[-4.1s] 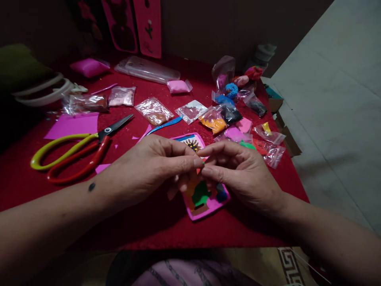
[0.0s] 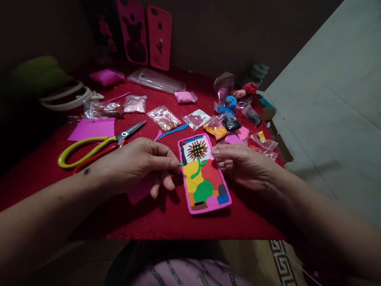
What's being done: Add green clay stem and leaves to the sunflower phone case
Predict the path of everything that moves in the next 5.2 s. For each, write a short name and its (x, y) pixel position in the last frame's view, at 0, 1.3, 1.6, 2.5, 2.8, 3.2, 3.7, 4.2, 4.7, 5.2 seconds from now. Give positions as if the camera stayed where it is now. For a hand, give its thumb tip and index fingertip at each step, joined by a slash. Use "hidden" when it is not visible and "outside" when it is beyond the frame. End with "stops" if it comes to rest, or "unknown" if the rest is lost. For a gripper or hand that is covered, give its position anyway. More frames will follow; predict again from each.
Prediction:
pink-rimmed sunflower phone case: (203, 172) (211, 168) (211, 169) (212, 170) (210, 172) (210, 171) stops
small green clay leaf: (182, 164) (205, 163) (204, 166) (205, 168) (206, 168) (204, 167) (204, 168) (204, 168) (204, 166) (206, 163)
left hand: (182, 166)/(179, 176) (200, 156)/(198, 164) (203, 161)/(198, 169) (203, 162)/(199, 172) (204, 161)/(198, 171) (192, 151)/(191, 143) (202, 159)/(198, 140) (197, 155)/(194, 134) unknown
right hand: (208, 153)/(216, 157) (209, 168)/(208, 146) (210, 170)/(210, 149) (208, 170)/(211, 150) (205, 171)/(204, 149) (203, 167)/(200, 149) (203, 168)/(201, 148) (206, 168)/(207, 151) (205, 168)/(201, 146) (208, 165)/(206, 145)

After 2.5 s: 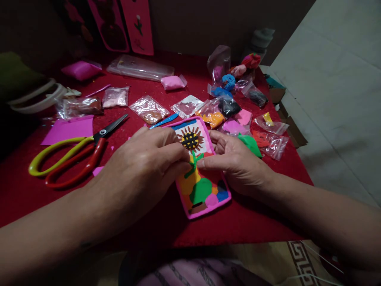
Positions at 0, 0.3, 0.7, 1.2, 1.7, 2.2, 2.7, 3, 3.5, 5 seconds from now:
left hand: (186, 158)/(186, 170) (188, 157)/(185, 168) (171, 146)/(170, 135) (185, 154)/(181, 131) (178, 149)/(174, 123) unknown
right hand: (193, 168)/(197, 142) (191, 169)/(191, 142) (186, 165)/(187, 141) (186, 166)/(187, 140) (191, 166)/(193, 144) (188, 165)/(186, 137) (192, 162)/(190, 136) (191, 166)/(190, 136) (191, 170)/(188, 137) (190, 160)/(183, 135)

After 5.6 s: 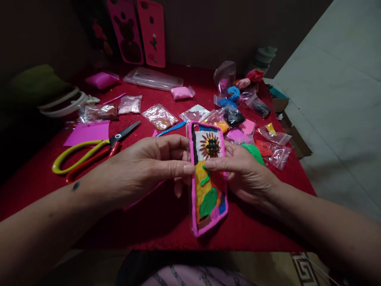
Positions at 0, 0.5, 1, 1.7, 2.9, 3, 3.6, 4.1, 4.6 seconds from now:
pink-rimmed sunflower phone case: (208, 176) (208, 176) (208, 172) (214, 171) (201, 153) (202, 153) (202, 154) (198, 155) (199, 157)
small green clay leaf: (205, 168) (205, 168) (203, 160) (202, 160) (196, 145) (196, 146) (195, 146) (193, 148) (193, 149)
pink clay sculpting tool: (155, 134) (155, 134) (155, 134) (144, 143) (175, 124) (176, 131) (138, 171) (145, 177) (152, 166)
left hand: (210, 169)/(211, 158) (204, 167)/(207, 158) (162, 127)/(163, 121) (135, 151)/(131, 154) (163, 139)/(177, 137) (166, 144)/(180, 144) (158, 165)/(185, 140) (164, 171)/(182, 166) (182, 162)/(189, 147)
right hand: (202, 167)/(199, 148) (202, 160)/(200, 144) (221, 153)/(215, 140) (222, 154)/(205, 133) (219, 161)/(202, 123) (218, 162)/(202, 123) (214, 161)/(203, 136) (211, 164)/(198, 138) (211, 163)/(199, 139)

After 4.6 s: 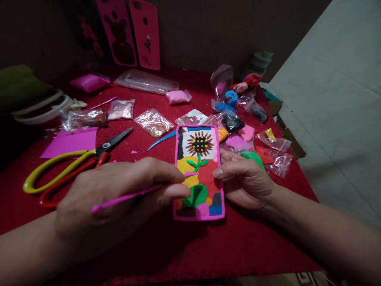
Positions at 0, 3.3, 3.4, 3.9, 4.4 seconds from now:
pink clay sculpting tool: (143, 192) (157, 179) (154, 182) (147, 170) (147, 164)
left hand: (179, 182)/(188, 161) (199, 175)/(180, 179) (194, 174)/(182, 177) (180, 167)/(172, 170) (183, 160)/(173, 167)
right hand: (213, 179)/(198, 151) (209, 185)/(193, 156) (208, 185)/(192, 156) (211, 185)/(196, 157) (212, 185)/(198, 156)

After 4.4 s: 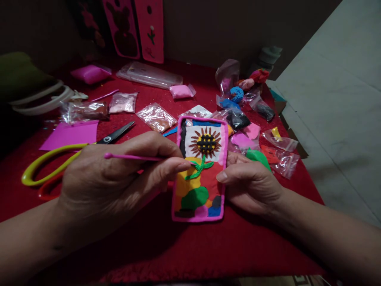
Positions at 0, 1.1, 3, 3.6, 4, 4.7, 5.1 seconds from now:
pink clay sculpting tool: (150, 159) (146, 157) (143, 164) (141, 168) (153, 174) (147, 174) (152, 174)
left hand: (190, 155)/(178, 164) (183, 150)/(176, 167) (182, 158)/(169, 167) (184, 166)/(174, 168) (193, 172)/(181, 171) (195, 175)/(181, 171) (191, 170)/(179, 171)

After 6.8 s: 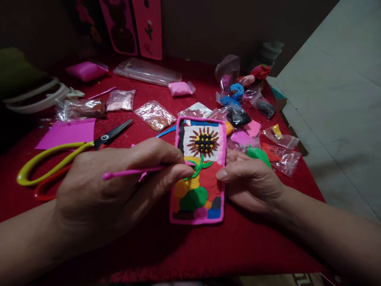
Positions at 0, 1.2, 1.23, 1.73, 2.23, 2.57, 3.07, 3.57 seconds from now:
small green clay leaf: (192, 164) (200, 165) (200, 165) (200, 164) (201, 161) (202, 162) (200, 161) (200, 158)
pink clay sculpting tool: (149, 169) (140, 144) (141, 145) (131, 143) (134, 169) (135, 185) (138, 160) (148, 204)
left hand: (186, 165)/(174, 164) (176, 144)/(172, 167) (178, 147)/(173, 169) (171, 144)/(174, 161) unknown
right hand: (217, 181)/(201, 152) (207, 181)/(203, 150) (207, 181)/(203, 149) (208, 177)/(204, 149) (210, 177)/(205, 147) (210, 177)/(204, 147) (212, 176)/(207, 147) (209, 176)/(201, 136)

